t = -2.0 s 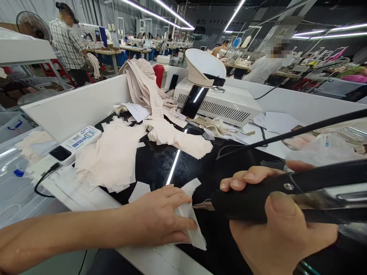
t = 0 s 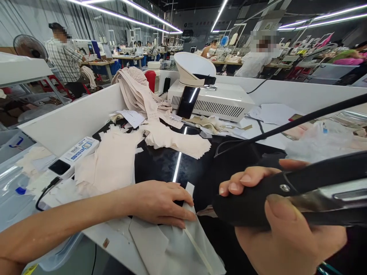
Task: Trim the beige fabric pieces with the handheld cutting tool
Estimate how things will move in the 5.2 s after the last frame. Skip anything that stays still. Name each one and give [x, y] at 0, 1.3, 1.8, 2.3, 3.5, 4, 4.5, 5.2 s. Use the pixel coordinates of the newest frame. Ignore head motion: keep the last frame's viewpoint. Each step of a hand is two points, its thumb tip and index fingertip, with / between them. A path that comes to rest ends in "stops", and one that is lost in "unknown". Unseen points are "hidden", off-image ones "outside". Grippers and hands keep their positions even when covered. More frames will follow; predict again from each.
beige fabric piece: [181, 241] [179, 216] [177, 216] [174, 216] [177, 138] [174, 139] [177, 137] [177, 138]
left hand: [188, 231]/[192, 220] [194, 207]/[195, 198] [199, 201]/[189, 209] [176, 173]/[163, 168] [157, 132]/[159, 126] [156, 134]/[154, 125] [162, 123]/[160, 123] [168, 123]/[172, 120]

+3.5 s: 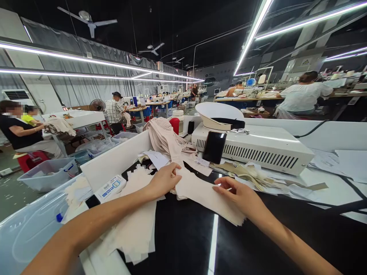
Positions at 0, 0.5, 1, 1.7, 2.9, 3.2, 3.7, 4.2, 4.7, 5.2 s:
beige fabric piece: [135, 218] [135, 218] [135, 218] [135, 218] [135, 218] [132, 207] [141, 222] [162, 252] [166, 267] [163, 271]
left hand: [179, 177]/[182, 170] [178, 179]/[177, 168] [184, 168]/[182, 167] [191, 169]/[195, 166] [145, 181]/[142, 176] [146, 180]/[143, 176] unknown
right hand: [211, 184]/[214, 186] [210, 189]/[209, 188] [211, 188]/[211, 194] [209, 182]/[209, 181] [192, 221]/[186, 217] [188, 229]/[181, 225] unknown

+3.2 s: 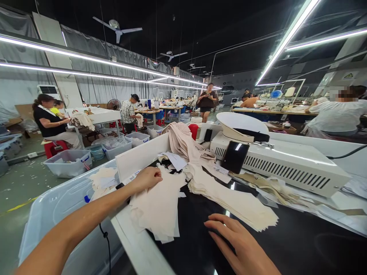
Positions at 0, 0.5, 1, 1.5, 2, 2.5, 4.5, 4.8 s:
beige fabric piece: [161, 199] [176, 210] [207, 231] [210, 243] [209, 243] [218, 266] outside outside

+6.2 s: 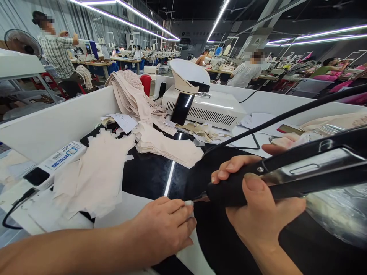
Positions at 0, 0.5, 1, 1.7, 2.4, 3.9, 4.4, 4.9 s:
beige fabric piece: [169, 233] [169, 233] [169, 233] [168, 233] [168, 233] [154, 208] stops
left hand: [195, 235]/[191, 219] [193, 233]/[191, 221] [195, 232]/[191, 219] [195, 233]/[191, 220] [195, 232]/[190, 221] outside/[201, 252] outside/[199, 251] outside/[201, 251]

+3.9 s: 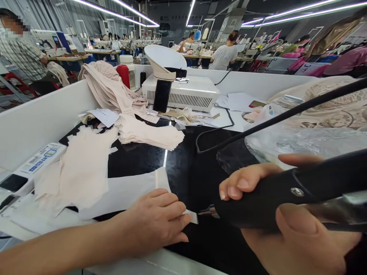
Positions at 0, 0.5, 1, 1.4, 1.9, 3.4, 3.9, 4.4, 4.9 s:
black handheld cutting tool: [295, 200] [294, 202] [299, 214] [296, 212] [282, 213] [261, 190] [249, 196] [262, 206] [295, 161]
beige fabric piece: [143, 191] [143, 190] [143, 190] [142, 189] [145, 186] [147, 187] [147, 187] [146, 186] [165, 187]
left hand: [194, 239]/[186, 217] [191, 238]/[184, 217] [190, 236]/[186, 216] [186, 232]/[183, 218] [176, 209]/[175, 214] [175, 208]/[176, 213] [177, 209]/[177, 213] [176, 207]/[174, 213] [161, 188]/[162, 194]
right hand: [267, 192]/[277, 159] [265, 191]/[276, 166] [291, 211]/[283, 171] [260, 200]/[271, 172] [279, 213]/[288, 173] [235, 180]/[251, 156] [228, 196]/[241, 162] [249, 201]/[263, 168] [242, 158]/[254, 144]

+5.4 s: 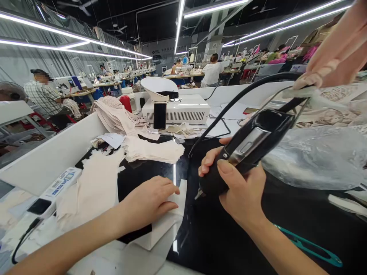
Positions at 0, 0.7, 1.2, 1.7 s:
black handheld cutting tool: [241, 150] [219, 149] [221, 155] [223, 159]
left hand: [176, 206]/[177, 200] [181, 219]/[186, 195] stops
right hand: [208, 155]/[218, 144] [192, 153]/[200, 148] [191, 159]/[202, 151] [192, 168]/[203, 155]

